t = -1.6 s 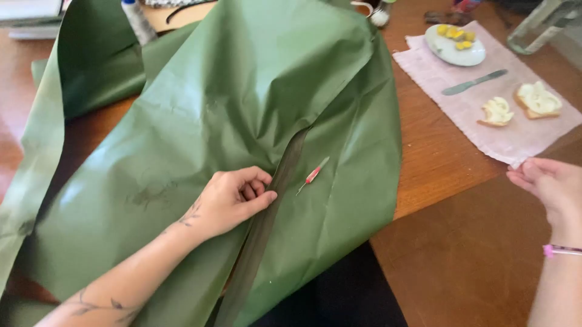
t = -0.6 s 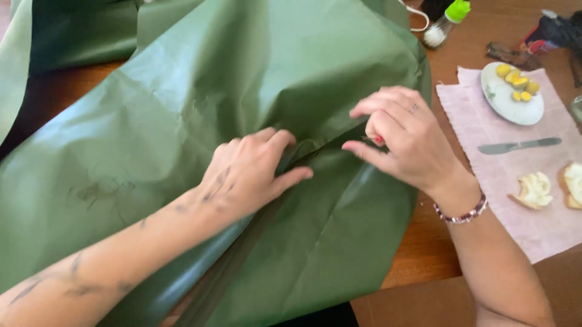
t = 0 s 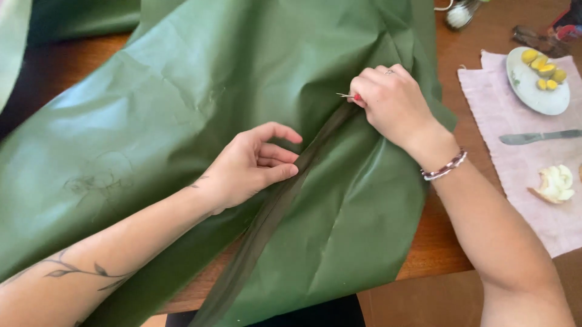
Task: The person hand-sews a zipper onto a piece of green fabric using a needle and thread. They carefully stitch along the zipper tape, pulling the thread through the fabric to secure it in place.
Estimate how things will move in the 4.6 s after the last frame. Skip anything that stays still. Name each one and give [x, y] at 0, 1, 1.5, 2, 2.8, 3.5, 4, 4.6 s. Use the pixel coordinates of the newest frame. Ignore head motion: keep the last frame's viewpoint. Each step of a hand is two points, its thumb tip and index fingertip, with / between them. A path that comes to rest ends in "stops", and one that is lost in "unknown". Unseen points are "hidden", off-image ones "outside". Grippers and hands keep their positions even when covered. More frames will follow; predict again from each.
red-handled seam ripper: [357, 97] [302, 199] [285, 197] [292, 209] [286, 213] [279, 202] stops
left hand: [294, 170]/[298, 148] [255, 191]/[281, 173] [255, 193]/[281, 173] [249, 205]/[282, 174] [248, 200]/[284, 175] [242, 201]/[285, 168] [249, 196]/[282, 166] [239, 209]/[262, 195]
right hand: [373, 92]/[365, 102] [279, 194]/[284, 196] [274, 195]/[275, 191] [277, 201]/[280, 197] [270, 209]/[274, 204] [280, 194]/[269, 198] stops

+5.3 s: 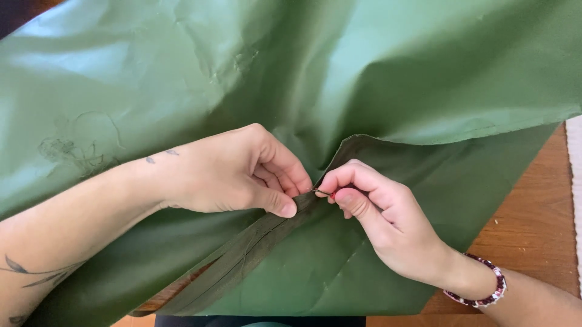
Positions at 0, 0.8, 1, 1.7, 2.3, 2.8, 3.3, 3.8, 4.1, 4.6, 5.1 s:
red-handled seam ripper: [334, 196] [370, 174] [358, 178] [354, 182] [349, 178] [351, 174] [347, 179] [350, 181] [356, 179] [351, 181] [340, 192]
green fabric with zipper: [282, 134] [282, 135] [281, 135] [283, 136] [279, 146] [279, 146] [279, 146] [279, 146] [279, 146] [284, 137] [282, 136]
left hand: [292, 214]/[309, 195] [298, 215]/[305, 204] [295, 212]/[288, 217] [302, 215]/[286, 220] [299, 211]/[277, 239] [98, 109]/[110, 118] [267, 243]/[250, 239] [258, 139]/[258, 151] [269, 123]/[258, 136] [309, 204]/[302, 199] [300, 199]/[312, 190]
right hand: [341, 190]/[321, 192] [375, 149]/[359, 169] [364, 169]/[348, 181] [356, 179]/[340, 185] [353, 176]/[341, 177] [354, 175]/[340, 178] [352, 177]/[338, 180] [353, 177]/[338, 182] [356, 175]/[341, 180] [342, 184]/[340, 178] [329, 197]/[333, 190]

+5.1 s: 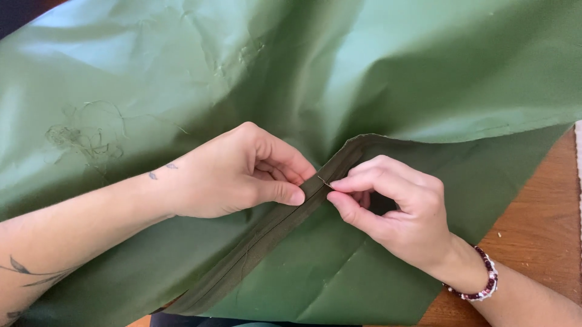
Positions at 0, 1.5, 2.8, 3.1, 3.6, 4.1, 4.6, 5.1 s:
red-handled seam ripper: [344, 193] [355, 180] [360, 179] [357, 176] [366, 177] [365, 176] [371, 177] [366, 164]
left hand: [303, 198]/[316, 189] [305, 200]/[318, 186] [296, 194]/[329, 174] [297, 191]/[329, 175] [294, 191]/[331, 160] [293, 191]/[332, 160] [294, 192]/[333, 163] [294, 192]/[334, 165]
right hand: [333, 197]/[337, 190] [350, 180]/[353, 184] [353, 173]/[352, 179] [356, 170]/[348, 174] [353, 172]/[352, 170] [351, 166]/[355, 174] [356, 163]/[357, 169] [367, 161]/[359, 164]

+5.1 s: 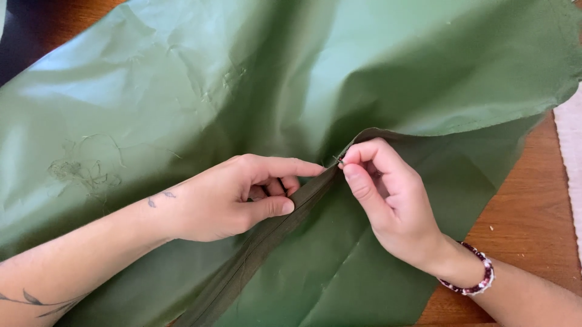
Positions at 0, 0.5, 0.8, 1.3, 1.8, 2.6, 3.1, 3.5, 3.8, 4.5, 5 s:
red-handled seam ripper: [353, 170] [376, 154] [392, 140] [370, 136] [366, 129] [379, 181] [381, 184] [381, 184] [377, 182] [381, 179] [380, 177]
left hand: [287, 203]/[323, 174] [286, 203]/[316, 169] [343, 212]/[334, 169] [330, 194]/[342, 154] [336, 174]/[347, 154] [336, 162]/[343, 176] [337, 161]/[345, 171] [338, 160]/[348, 172] [348, 156]/[358, 172] [337, 190]/[349, 162] [338, 193]/[349, 163]
right hand: [352, 168]/[346, 171] [374, 151]/[373, 154] [392, 142]/[391, 141] [348, 130]/[350, 134] [361, 134]/[354, 138] [361, 178]/[371, 180] [358, 178]/[367, 181] [355, 179]/[364, 182] [353, 177]/[362, 178] [352, 173]/[363, 176] [352, 172]/[362, 175]

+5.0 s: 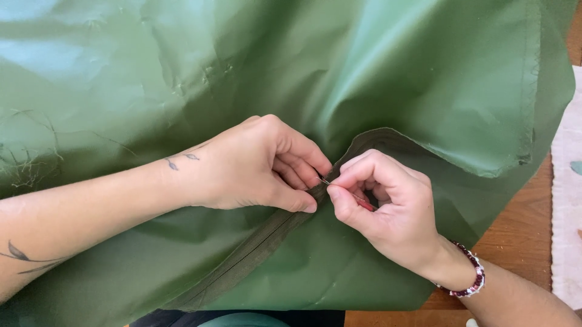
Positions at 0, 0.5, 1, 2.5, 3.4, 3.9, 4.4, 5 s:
red-handled seam ripper: [360, 201] [384, 153] [360, 166] [372, 160] [382, 179] [375, 221] [368, 260] [368, 260]
green fabric with zipper: [264, 138] [267, 137] [262, 135] [263, 113] [263, 113] [263, 130] [284, 121] [278, 128]
left hand: [314, 211]/[331, 179] [314, 213]/[330, 187] [315, 172]/[312, 189] outside [190, 266]/[249, 269] [459, 300]/[446, 200] outside/[545, 235] [449, 285]/[420, 280]
right hand: [332, 189]/[342, 195] [381, 154]/[387, 153] [353, 165]/[359, 168] [355, 187]/[360, 188] [390, 225]/[399, 230] [438, 326]/[537, 278] outside outside

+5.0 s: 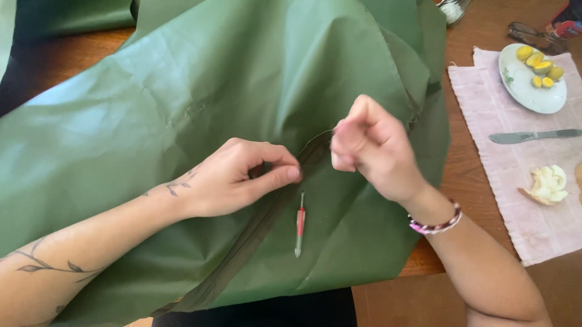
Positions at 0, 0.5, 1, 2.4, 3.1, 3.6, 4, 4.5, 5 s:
red-handled seam ripper: [300, 223] [300, 223] [300, 223] [300, 223] [300, 223] [300, 223] [300, 223] [271, 191] [297, 169]
green fabric with zipper: [241, 150] [243, 149] [246, 149] [239, 147] [237, 132] [225, 132] [231, 156] [220, 161] [220, 174]
left hand: [295, 172]/[293, 185] [294, 200]/[295, 175] [291, 183]/[271, 191] [290, 182]/[279, 182] [268, 163]/[259, 163] [255, 162]/[247, 158] [264, 152]/[255, 159] [215, 208]/[190, 192] [214, 186]/[223, 192]
right hand: [342, 128]/[357, 138] [301, 171]/[308, 178] [310, 156]/[305, 173] [459, 105]/[451, 107] [493, 73]/[495, 68] [467, 91]/[473, 76] [289, 208]/[296, 180] [265, 190]/[268, 200] [283, 164]/[281, 177]

